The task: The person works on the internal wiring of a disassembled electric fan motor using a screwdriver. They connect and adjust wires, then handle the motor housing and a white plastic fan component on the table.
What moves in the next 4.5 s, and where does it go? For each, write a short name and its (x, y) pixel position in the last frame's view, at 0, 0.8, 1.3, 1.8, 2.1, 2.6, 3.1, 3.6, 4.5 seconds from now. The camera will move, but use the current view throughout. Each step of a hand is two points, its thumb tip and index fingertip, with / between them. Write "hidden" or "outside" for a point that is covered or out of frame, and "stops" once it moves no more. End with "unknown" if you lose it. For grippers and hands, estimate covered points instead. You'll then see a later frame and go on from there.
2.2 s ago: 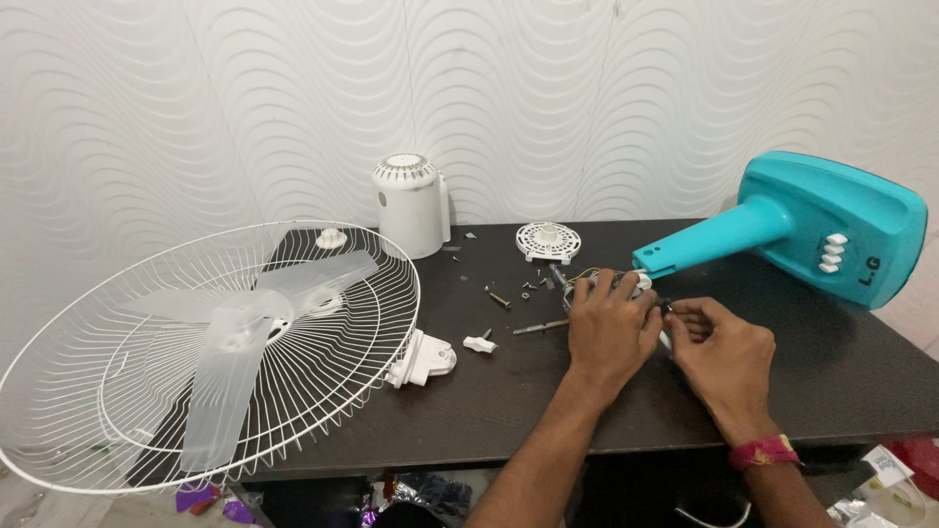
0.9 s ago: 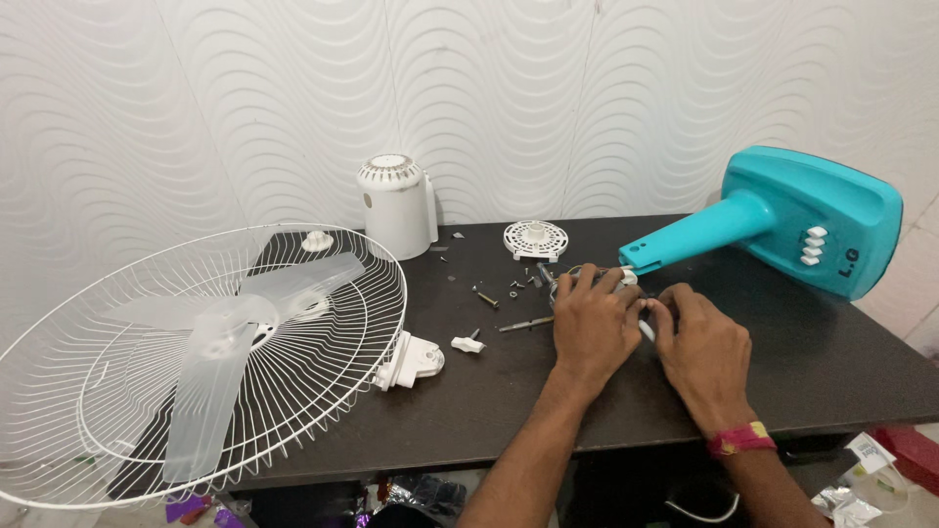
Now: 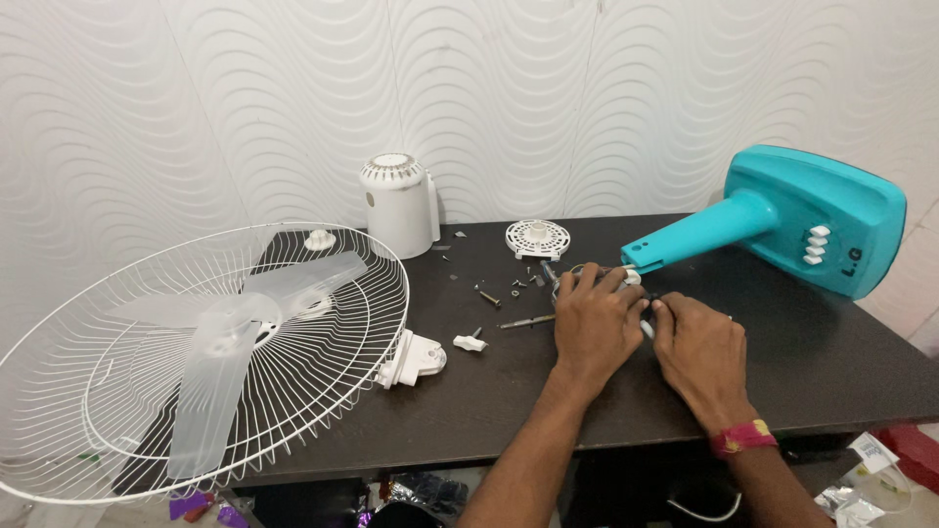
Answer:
green-handled screwdriver: hidden (714, 341) (717, 331) (710, 329) (705, 328) (693, 329) (690, 325) (692, 328) (680, 330)
right hand: (659, 304)/(662, 314) (757, 319)/(758, 316) (739, 327)/(731, 327) (719, 329)/(715, 320) (711, 333)/(709, 318) (687, 338)/(699, 325) (689, 326)/(699, 336) (695, 329)/(703, 342) (672, 328)/(681, 338)

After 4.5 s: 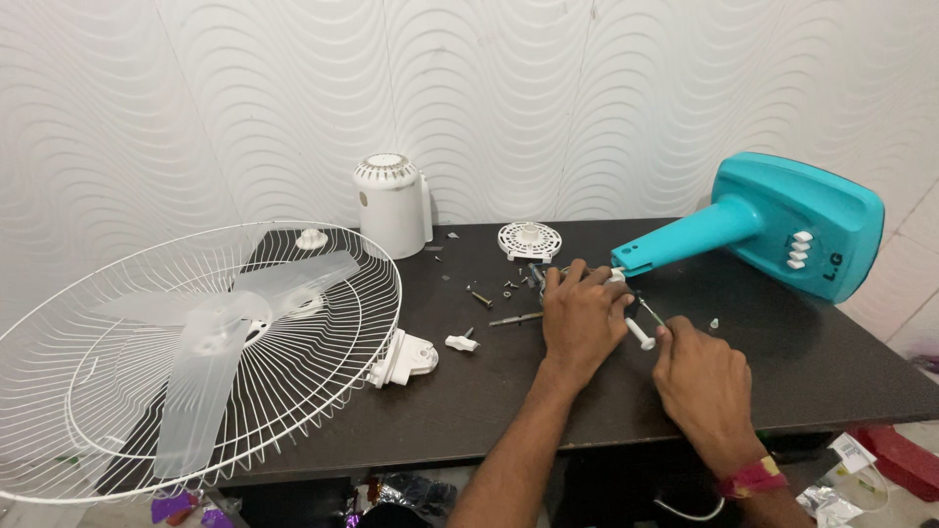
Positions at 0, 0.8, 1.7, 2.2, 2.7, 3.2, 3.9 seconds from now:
green-handled screwdriver: (668, 330) (673, 329) (672, 326) (667, 323) (666, 313) (656, 311) (671, 296)
left hand: (629, 297)/(626, 292) (629, 299)/(625, 294) (628, 296)/(620, 288) (626, 291)/(616, 270) (619, 294)/(609, 287) stops
right hand: (660, 328)/(669, 338) (668, 327)/(674, 325) (662, 324)/(669, 322) (668, 321)/(650, 320) (665, 310)/(653, 307) (664, 326)/(648, 298) (636, 298)/(645, 304)

